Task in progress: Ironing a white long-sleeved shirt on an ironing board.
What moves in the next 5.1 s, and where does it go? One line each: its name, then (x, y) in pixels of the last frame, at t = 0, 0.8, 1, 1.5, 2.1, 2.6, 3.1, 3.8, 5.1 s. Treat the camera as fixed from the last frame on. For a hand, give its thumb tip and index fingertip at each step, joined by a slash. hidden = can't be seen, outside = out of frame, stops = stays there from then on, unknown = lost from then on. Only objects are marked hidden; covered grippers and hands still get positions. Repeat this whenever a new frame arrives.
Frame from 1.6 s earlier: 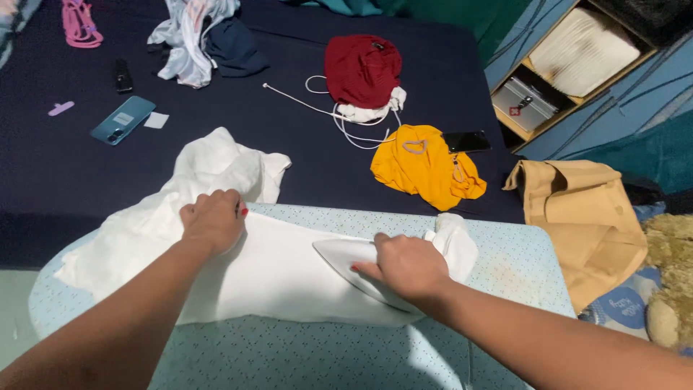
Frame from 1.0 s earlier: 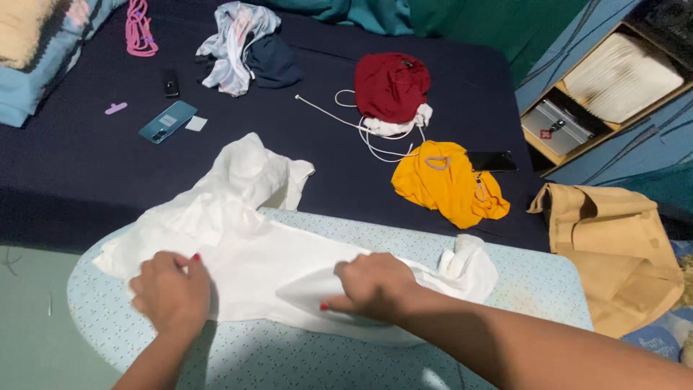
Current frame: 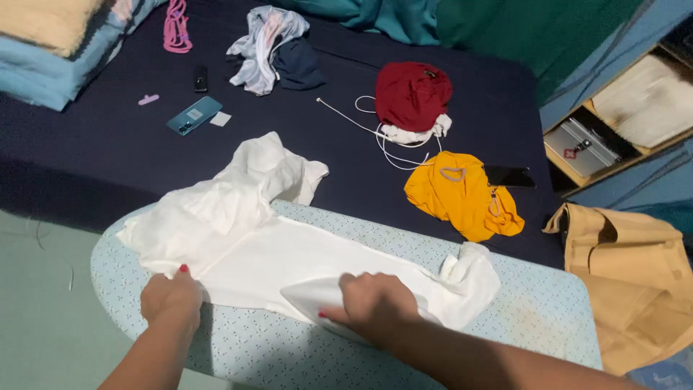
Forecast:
white clothes iron: (338, 305) (394, 309) (449, 292) (554, 274) (643, 310) (661, 343) (644, 331) (627, 329) (623, 323)
white long-sleeved shirt: (254, 241) (253, 234) (250, 233) (249, 225) (265, 231) (259, 220) (259, 215) (317, 205) (328, 168)
left hand: (184, 271)/(175, 286) (245, 251)/(228, 297) (252, 257)/(245, 272) (211, 259)/(201, 276) (280, 251)/(280, 262) (271, 253)/(277, 258) (269, 233)/(276, 236) (359, 203)/(375, 189) (363, 152)/(390, 139)
right hand: (321, 319)/(356, 302) (360, 306)/(390, 293) (404, 278)/(425, 277) (510, 269)/(514, 247) (566, 306)/(577, 293) (582, 338)/(592, 324) (571, 336)/(592, 328) (568, 341)/(597, 345) (387, 263)/(430, 224)

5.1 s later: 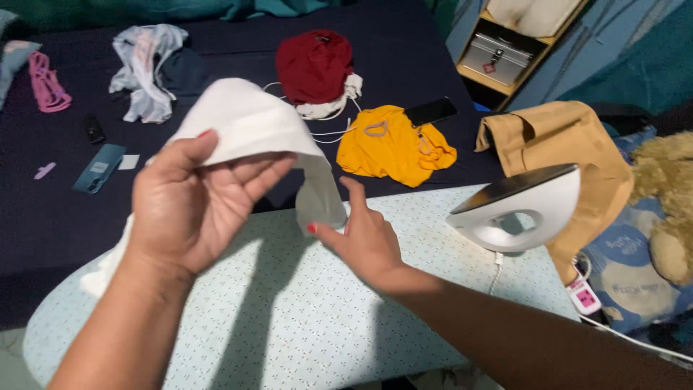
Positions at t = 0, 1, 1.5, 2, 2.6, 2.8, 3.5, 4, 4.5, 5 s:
white clothes iron: (520, 210) (520, 210) (520, 210) (520, 210) (520, 210) (520, 210) (520, 210) (408, 222) (310, 274) (287, 262)
white long-sleeved shirt: (211, 163) (207, 244) (218, 235) (214, 244) (221, 243) (221, 243) (221, 243) (206, 250) (211, 236) (200, 241)
left hand: (211, 133)/(248, 112) (156, 287)/(168, 283) (252, 240)/(209, 214) (371, 228)/(366, 230) (385, 253)/(382, 215) (365, 290)/(363, 245) (382, 291)/(380, 255) (192, 281)/(175, 309) (195, 281)/(189, 292) (179, 291)/(166, 311)
right hand: (314, 230)/(345, 179) (380, 284)/(377, 249) (389, 245)/(397, 245) (394, 248)/(396, 245) (399, 304)/(403, 254) (412, 310)/(413, 266) (491, 247)/(524, 229) (412, 219)/(420, 201) (297, 289)/(322, 257) (283, 275)/(310, 249)

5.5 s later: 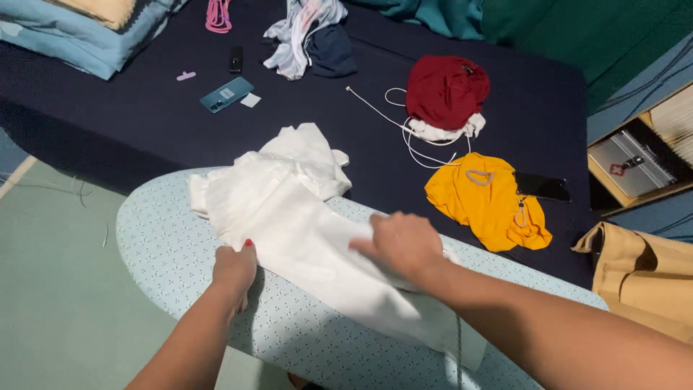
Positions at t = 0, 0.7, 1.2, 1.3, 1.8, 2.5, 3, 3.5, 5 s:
white clothes iron: (379, 253) (387, 287) (406, 306) (404, 311) (406, 316) (401, 262) (374, 303) (479, 293) (489, 321)
left hand: (250, 241)/(233, 253) (250, 238)/(249, 259) (243, 243)/(242, 265) (244, 244)/(243, 264) (246, 243)/(247, 265) (249, 243)/(252, 253) (248, 244)/(251, 257) (296, 259)/(283, 235) (240, 248)/(219, 234)
right hand: (347, 248)/(384, 243) (370, 307)/(392, 278) (400, 331)/(413, 301) (403, 346)/(418, 313) (409, 352)/(419, 314) (374, 254)/(408, 247) (363, 332)/(384, 298) (448, 283)/(482, 279) (456, 292)/(494, 296)

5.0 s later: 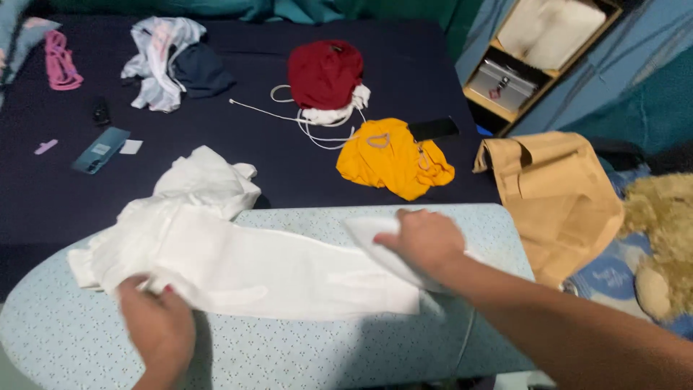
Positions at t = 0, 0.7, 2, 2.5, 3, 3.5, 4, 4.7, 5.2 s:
white clothes iron: (398, 251) (540, 212) (537, 248) stops
white long-sleeved shirt: (200, 241) (261, 228) (248, 252) (187, 256) (155, 304) (164, 290) (162, 300) (171, 297) (163, 287)
left hand: (163, 293)/(134, 288) (328, 218)/(335, 200) (350, 299)/(341, 287) (57, 271)/(73, 262) outside (259, 300)/(259, 291) (238, 295)/(237, 295) (190, 296)/(160, 297) (279, 304)/(269, 261)
right hand: (370, 241)/(405, 231) (537, 226)/(550, 214) (371, 288)/(357, 271) (324, 283)/(316, 285) (332, 290)/(324, 299) (380, 274)/(383, 270) (378, 279)/(379, 276) (357, 266)/(360, 264) (350, 279)/(361, 259)

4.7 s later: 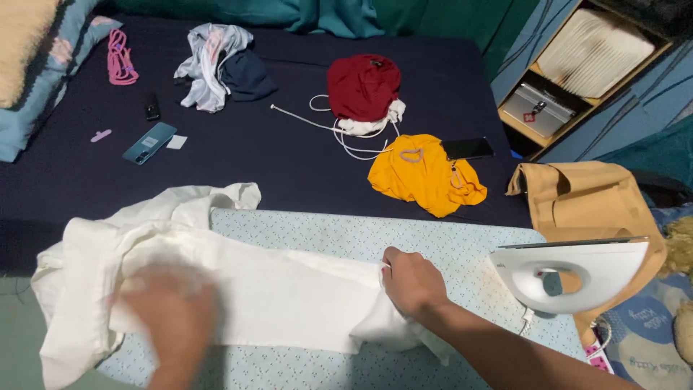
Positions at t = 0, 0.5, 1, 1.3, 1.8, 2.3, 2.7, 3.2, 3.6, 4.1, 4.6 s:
white clothes iron: (570, 274) (570, 274) (570, 274) (570, 274) (570, 274) (570, 274) (538, 229) (349, 280) (299, 269) (260, 254) (272, 268)
white long-sleeved shirt: (206, 280) (199, 269) (202, 270) (221, 272) (265, 280) (236, 272) (236, 272) (198, 260) (175, 262) (175, 255) (181, 270)
left hand: (221, 281)/(194, 279) (306, 299)/(300, 255) (344, 311)/(331, 255) (390, 306)/(396, 270) (435, 286)/(433, 287) (396, 314)/(395, 286) (262, 283)/(242, 255) (177, 282)/(172, 304) (130, 278)/(180, 268) (191, 285)/(171, 294) (191, 302)/(177, 318)
right hand: (387, 269)/(389, 268) (379, 281)/(390, 263) (405, 297)/(400, 284) (455, 330)/(475, 310) (507, 354)/(526, 345) (552, 314)/(597, 304) (534, 247)/(544, 237) (324, 283)/(354, 275) (255, 269)/(288, 254) (223, 254)/(258, 236) (233, 254)/(264, 243)

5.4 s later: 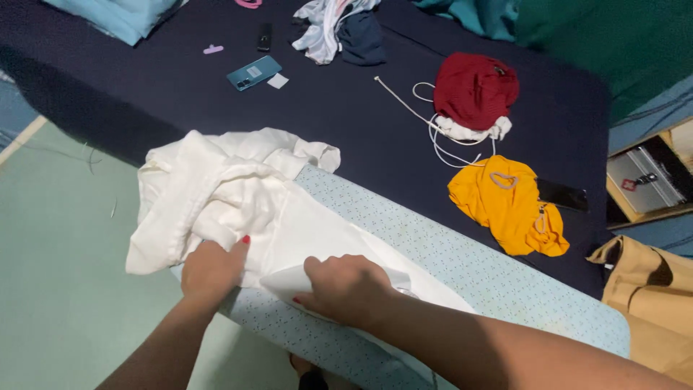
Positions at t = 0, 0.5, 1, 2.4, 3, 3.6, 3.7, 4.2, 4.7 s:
white clothes iron: (323, 290) (322, 282) (336, 269) (431, 330) (453, 329) (393, 292) (393, 280) (362, 242) (376, 247)
left hand: (246, 243)/(222, 262) (244, 241)/(221, 258) (244, 242)/(224, 258) (263, 249)/(229, 280) (227, 209)/(231, 211) (235, 222)/(238, 219) (231, 224)/(239, 219) (228, 217)/(245, 213) (230, 215)/(246, 215)
right hand: (295, 305)/(317, 281) (296, 292)/(323, 274) (308, 274)/(335, 258) (409, 326)/(431, 311) (446, 331)/(456, 309) (376, 297)/(384, 269) (370, 284)/(383, 259) (335, 236)/(358, 223) (345, 236)/(371, 224)

